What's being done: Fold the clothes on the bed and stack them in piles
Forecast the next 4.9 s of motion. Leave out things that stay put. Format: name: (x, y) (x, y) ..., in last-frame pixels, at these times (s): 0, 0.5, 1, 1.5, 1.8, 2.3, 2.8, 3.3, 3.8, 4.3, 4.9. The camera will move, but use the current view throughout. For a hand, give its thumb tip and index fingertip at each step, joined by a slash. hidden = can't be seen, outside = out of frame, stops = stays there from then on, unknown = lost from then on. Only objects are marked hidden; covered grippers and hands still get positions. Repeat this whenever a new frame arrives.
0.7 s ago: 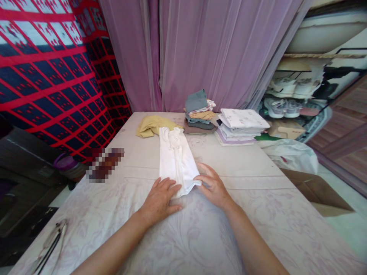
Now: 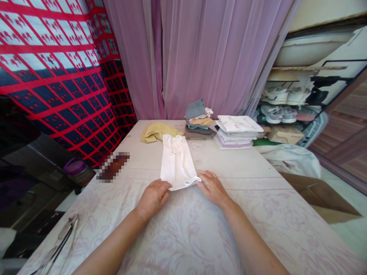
left hand: (166, 193)/(172, 190) (167, 177)/(172, 173) (169, 168)/(171, 161) (168, 165)/(169, 157) (166, 168)/(168, 162) (178, 190)/(178, 174) (164, 177)/(164, 169) (164, 178)/(164, 171) (164, 178)/(161, 167) (164, 178)/(165, 170) (165, 179)/(163, 172)
right hand: (198, 182)/(194, 183) (195, 177)/(198, 183) (193, 168)/(193, 160) (194, 168)/(193, 162) (196, 165)/(193, 159) (186, 177)/(184, 167) (193, 169)/(190, 167) (169, 168)/(161, 163) (169, 166)/(165, 164) (167, 165)/(165, 166) (164, 162)/(167, 163)

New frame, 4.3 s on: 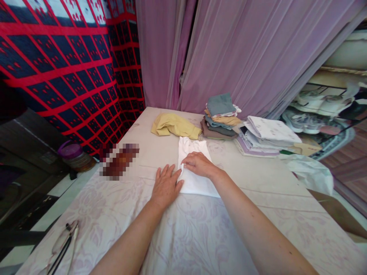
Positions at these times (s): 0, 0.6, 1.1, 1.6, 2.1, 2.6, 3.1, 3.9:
left hand: (181, 181)/(181, 171) (182, 182)/(179, 172) (181, 181)/(178, 170) (182, 182)/(181, 170) (188, 187)/(187, 174) (188, 174)/(188, 167) (206, 171)/(203, 169) (197, 193)/(196, 171)
right hand: (185, 165)/(181, 165) (181, 161)/(182, 162) (184, 159)/(183, 160) (185, 169)/(187, 168) (221, 159)/(219, 162) (217, 172)/(214, 174) (217, 168)/(213, 169) (217, 192)/(212, 179)

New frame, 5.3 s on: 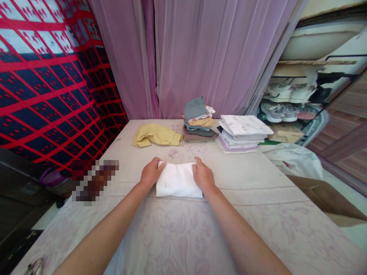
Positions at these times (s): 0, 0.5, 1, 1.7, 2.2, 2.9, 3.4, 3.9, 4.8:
white ruffled shirt: (178, 180) (179, 181) (180, 181) (187, 165) (187, 176) (188, 177) (188, 190) (188, 190) (196, 190)
left hand: (164, 163)/(162, 163) (174, 174)/(174, 164) (177, 182)/(173, 168) (183, 167)/(184, 167) (160, 168)/(155, 161) (176, 174)/(173, 176) (189, 172)/(197, 164) (195, 176)/(200, 170) (211, 185)/(203, 187)
right hand: (195, 165)/(195, 158) (184, 173)/(182, 164) (188, 173)/(185, 166) (221, 176)/(212, 175) (222, 175)/(217, 168) (205, 172)/(210, 159) (207, 185)/(203, 177) (207, 187)/(206, 187) (214, 188)/(212, 188)

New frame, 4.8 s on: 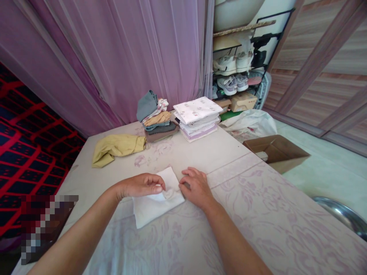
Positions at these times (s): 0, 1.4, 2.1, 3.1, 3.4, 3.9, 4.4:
white ruffled shirt: (159, 199) (159, 205) (159, 207) stops
left hand: (164, 192)/(164, 193) (170, 193)/(166, 186) (164, 186)/(166, 183) (167, 195)/(167, 186) (160, 195)/(167, 189) (168, 182)/(174, 174) (161, 193)/(161, 190)
right hand: (181, 184)/(180, 185) (176, 191)/(173, 192) (172, 191)/(171, 194) (177, 186)/(172, 185) (180, 186)/(172, 186) (181, 186)/(174, 189) (172, 196)/(166, 190)

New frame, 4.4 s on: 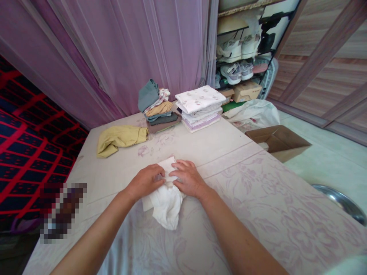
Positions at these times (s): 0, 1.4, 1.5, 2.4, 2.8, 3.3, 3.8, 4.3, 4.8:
left hand: (164, 180)/(164, 178) (156, 183)/(155, 176) (160, 182)/(158, 176) (153, 178)/(156, 177) (162, 188)/(166, 184) (164, 186)/(167, 183) (164, 189)/(165, 187) (165, 187)/(167, 186) (168, 167)/(174, 163)
right hand: (174, 183)/(169, 178) (163, 175)/(162, 173) (162, 175)/(161, 173) (178, 173)/(175, 174) (182, 179)/(175, 175) (178, 164)/(178, 168) (174, 161)/(175, 164) (181, 160)/(176, 153) (179, 176)/(177, 169)

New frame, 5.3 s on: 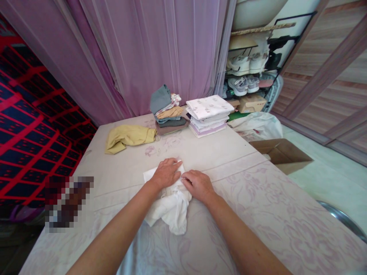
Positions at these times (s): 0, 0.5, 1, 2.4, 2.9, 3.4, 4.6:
white ruffled shirt: (169, 197) (169, 197) (170, 198) (162, 206) (166, 205) (161, 207) (159, 206)
left hand: (180, 173)/(182, 163) (180, 180)/(183, 168) (181, 187)/(186, 179) (140, 201)/(142, 203) (149, 174)/(151, 166) (153, 175)/(157, 172) (152, 176)/(151, 176)
right hand: (183, 179)/(182, 180) (186, 179)/(186, 182) (189, 178)/(187, 181) (158, 183)/(156, 184) (163, 171)/(164, 171) (154, 172)/(155, 169) (161, 185)/(162, 179)

